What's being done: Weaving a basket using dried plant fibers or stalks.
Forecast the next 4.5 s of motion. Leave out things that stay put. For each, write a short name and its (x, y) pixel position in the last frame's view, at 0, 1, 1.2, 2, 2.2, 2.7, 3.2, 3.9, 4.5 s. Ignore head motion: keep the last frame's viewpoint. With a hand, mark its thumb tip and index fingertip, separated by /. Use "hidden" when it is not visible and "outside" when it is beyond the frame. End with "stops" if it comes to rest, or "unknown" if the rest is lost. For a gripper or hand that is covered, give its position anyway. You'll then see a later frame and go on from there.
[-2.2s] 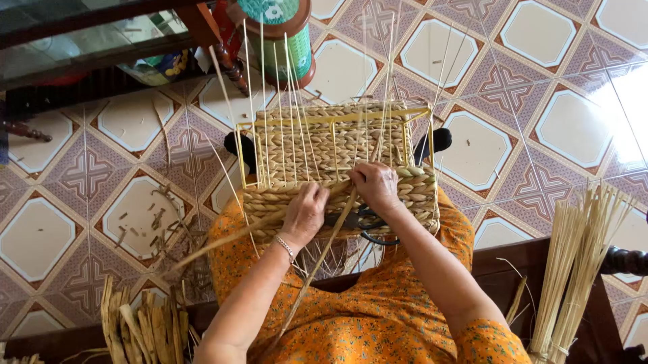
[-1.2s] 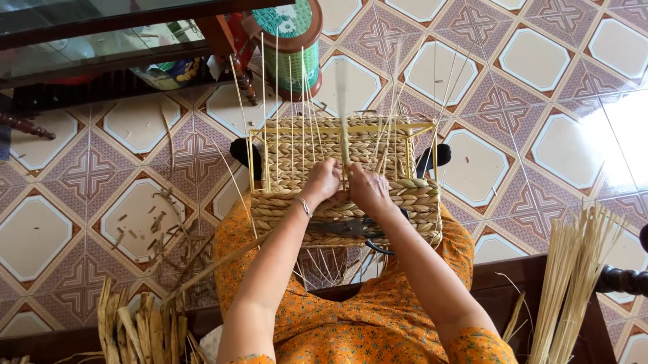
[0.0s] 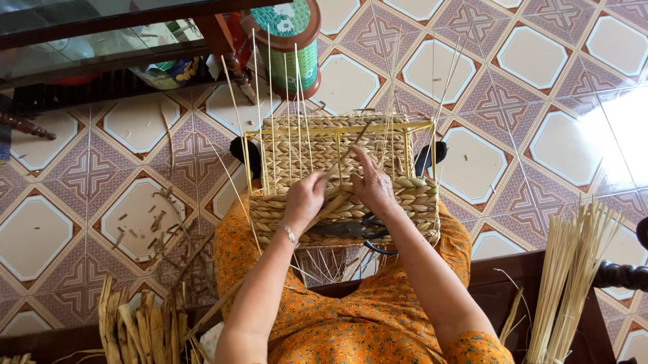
woven basket with yellow frame: (340, 180) (348, 177) (350, 178) (353, 177) (353, 177) (354, 177) (351, 177) (353, 173) (348, 177)
pale dried fiber strand: (243, 283) (236, 160) (253, 119) (305, 236) (304, 236) (276, 201) (299, 134) (307, 209) (222, 156)
brownish dried fiber strand: (354, 144) (242, 197) (249, 220) (231, 196) (232, 212) (219, 232) (216, 251) (217, 228) (217, 219)
left hand: (326, 180)/(327, 179) (299, 167)/(299, 166) (315, 185)/(320, 188) (314, 187)/(311, 168) (307, 191)/(306, 188) (317, 187)/(314, 186) (321, 173)/(322, 175) (289, 196)/(297, 190) (302, 181)/(302, 184)
right hand: (354, 175)/(355, 145) (338, 185)/(337, 187) (345, 182)/(341, 178) (335, 188)/(335, 181) (338, 177)/(346, 180) (332, 183)/(329, 179) (336, 181)/(336, 175) (326, 175)/(332, 176) (320, 185)/(315, 181)

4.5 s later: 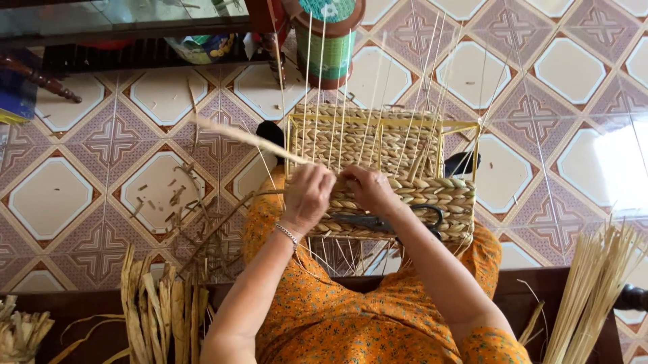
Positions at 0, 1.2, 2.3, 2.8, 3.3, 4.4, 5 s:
black scissors: (385, 221) (385, 221) (385, 221) (385, 221) (404, 219) (511, 340) hidden
pale dried fiber strand: (253, 140) (320, 218) (302, 210) (309, 200) (312, 216) stops
brownish dried fiber strand: (243, 202) (253, 211) (299, 151) (314, 177) (310, 178) (315, 181) (312, 189)
left hand: (333, 173)/(331, 176) (309, 198)/(317, 183) (331, 176)/(331, 177) (312, 175)/(295, 180) (308, 175)/(292, 183) (307, 181)/(291, 185) (301, 189)/(285, 194)
right hand: (349, 179)/(344, 175) (343, 169)/(348, 164) (336, 170)/(339, 167) (341, 174)/(337, 172) (429, 231)/(426, 214) (494, 353)/(512, 355) (469, 186)/(468, 173)

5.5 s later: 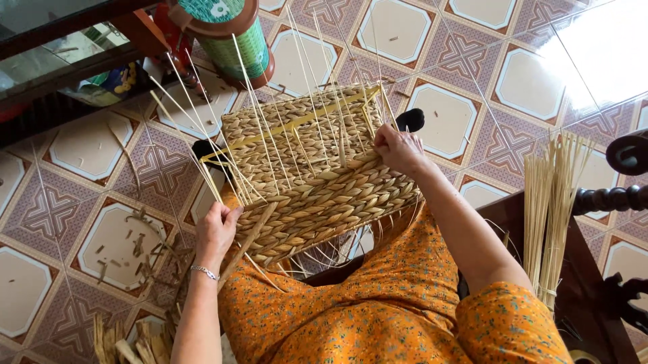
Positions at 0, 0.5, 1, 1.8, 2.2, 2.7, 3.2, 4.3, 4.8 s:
woven basket with yellow frame: (312, 172) (311, 167) (316, 166) (320, 164) (311, 170) (316, 169) (314, 162) (318, 160) (323, 158)
long dried fiber strand: hidden hidden hidden hidden (158, 358) (187, 286) (200, 262) (190, 253) (207, 256)
pale dried fiber strand: (249, 241) (249, 241) (249, 241) (242, 263) (246, 259) (240, 267) (250, 225) (193, 188) (222, 164)
brownish dried fiber strand: (253, 202) (254, 203) (255, 205) (249, 211) (253, 208) (248, 216) hidden hidden hidden
left hand: (241, 210)/(231, 220) (242, 206)/(229, 214) (241, 210)/(235, 215) (167, 253)/(166, 253) (147, 335)/(141, 341) (197, 245)/(195, 241) (279, 196)/(276, 197) (249, 197)/(246, 196) (252, 184)/(259, 189)
right hand: (378, 146)/(380, 141) (373, 150)/(375, 143) (283, 189)/(276, 182) (278, 183)/(277, 180) (281, 186)/(277, 180) (281, 186)/(280, 181) (282, 205)/(283, 201) (271, 199)/(269, 196) (277, 191)/(275, 186)

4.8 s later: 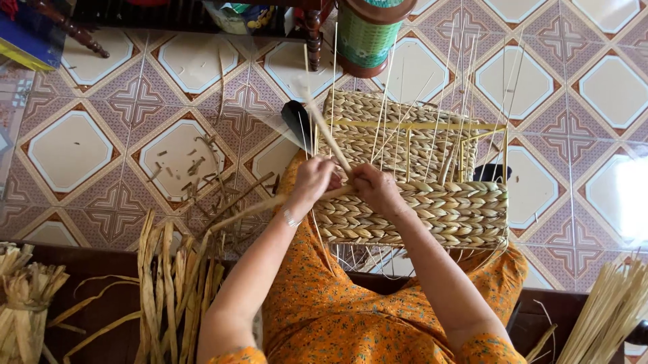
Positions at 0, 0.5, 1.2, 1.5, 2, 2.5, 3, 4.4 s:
long dried fiber strand: (263, 206) (262, 175) (290, 210) (211, 171) (302, 127) (256, 190) (229, 208) (260, 193)
pale dried fiber strand: (326, 133) (318, 209) (285, 191) (309, 192) (320, 198) (324, 211) (308, 207) (326, 135)
left hand: (332, 163)/(335, 170) (319, 182)/(312, 172) (300, 211)/(299, 210) (289, 152)/(293, 146) (335, 159)/(332, 158) (302, 173)/(327, 187) (309, 186)/(305, 192) (322, 177)/(327, 166)
right hand: (354, 181)/(354, 175) (340, 187)/(342, 188) (337, 178)/(338, 174) (336, 183)/(332, 186) (340, 185)/(340, 184) (335, 181)/(333, 182) (332, 175)/(337, 180) (335, 172)/(335, 167)

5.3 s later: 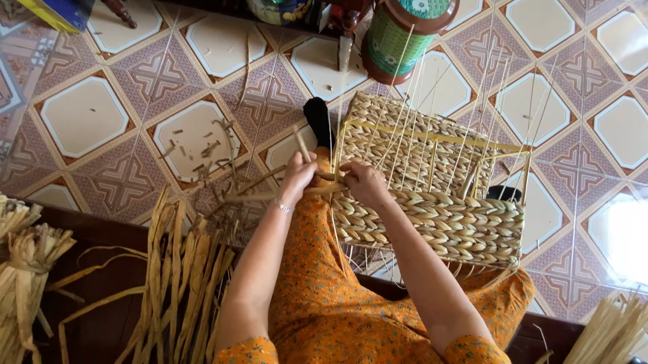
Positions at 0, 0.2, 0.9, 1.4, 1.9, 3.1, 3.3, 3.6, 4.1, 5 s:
woven basket with yellow frame: (427, 182) (430, 182) (431, 182) (429, 186) (432, 187) (431, 187) (432, 187) (434, 191) (438, 190) (437, 185)
long dried fiber strand: (263, 197) (263, 197) (262, 204) (298, 162) (292, 146) (378, 163) (408, 167) (401, 276) (394, 265) (401, 251)
pale dried fiber strand: (304, 150) (297, 156) (333, 169) (380, 161) (380, 167) (330, 143) (339, 145) (381, 161) (365, 153) hidden
left hand: (319, 164)/(317, 163) (319, 167)/(317, 167) (347, 168)/(336, 163) (325, 174)/(326, 173) (336, 172)/(332, 170) (342, 172)/(339, 185) (346, 168)/(340, 169) (353, 178)/(357, 169) (351, 172)/(354, 168) (357, 175)/(353, 172)
right hand: (346, 177)/(343, 170) (346, 177)/(341, 170) (336, 185)/(339, 176) (349, 168)/(349, 169) (352, 175)/(352, 173) (368, 174)/(358, 180) (385, 197)/(379, 194) (387, 243)/(379, 243) (368, 174)/(369, 159) (363, 178)/(382, 180)

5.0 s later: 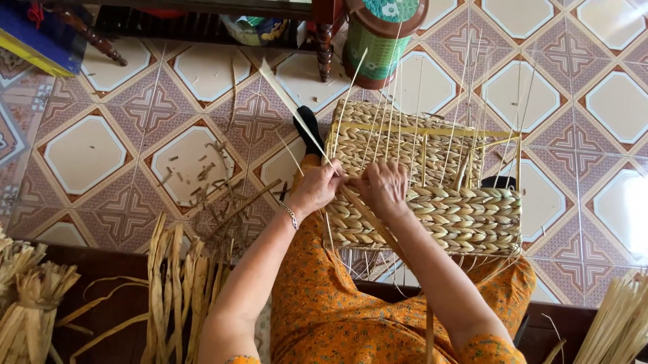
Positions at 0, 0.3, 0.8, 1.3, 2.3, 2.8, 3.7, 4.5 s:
woven basket with yellow frame: (423, 179) (422, 178) (421, 178) (416, 180) (417, 178) (417, 178) (419, 180) (406, 190)
long dried fiber strand: (395, 248) (396, 249) (424, 188) (433, 183) (481, 251) (415, 221) (412, 221) (406, 229)
left hand: (344, 178)/(340, 175) (345, 166)/(344, 156) (354, 179)/(360, 177) (369, 183)/(355, 186) (352, 170)/(354, 177) (373, 195)/(357, 190) (362, 168)/(364, 170) (327, 167)/(325, 169)
right hand: (350, 180)/(369, 180) (365, 183)/(372, 184) (393, 175)/(401, 181) (398, 173)/(402, 179) (380, 187)/(389, 184) (384, 170)/(387, 168) (390, 186)/(404, 196) (492, 213)/(503, 205)

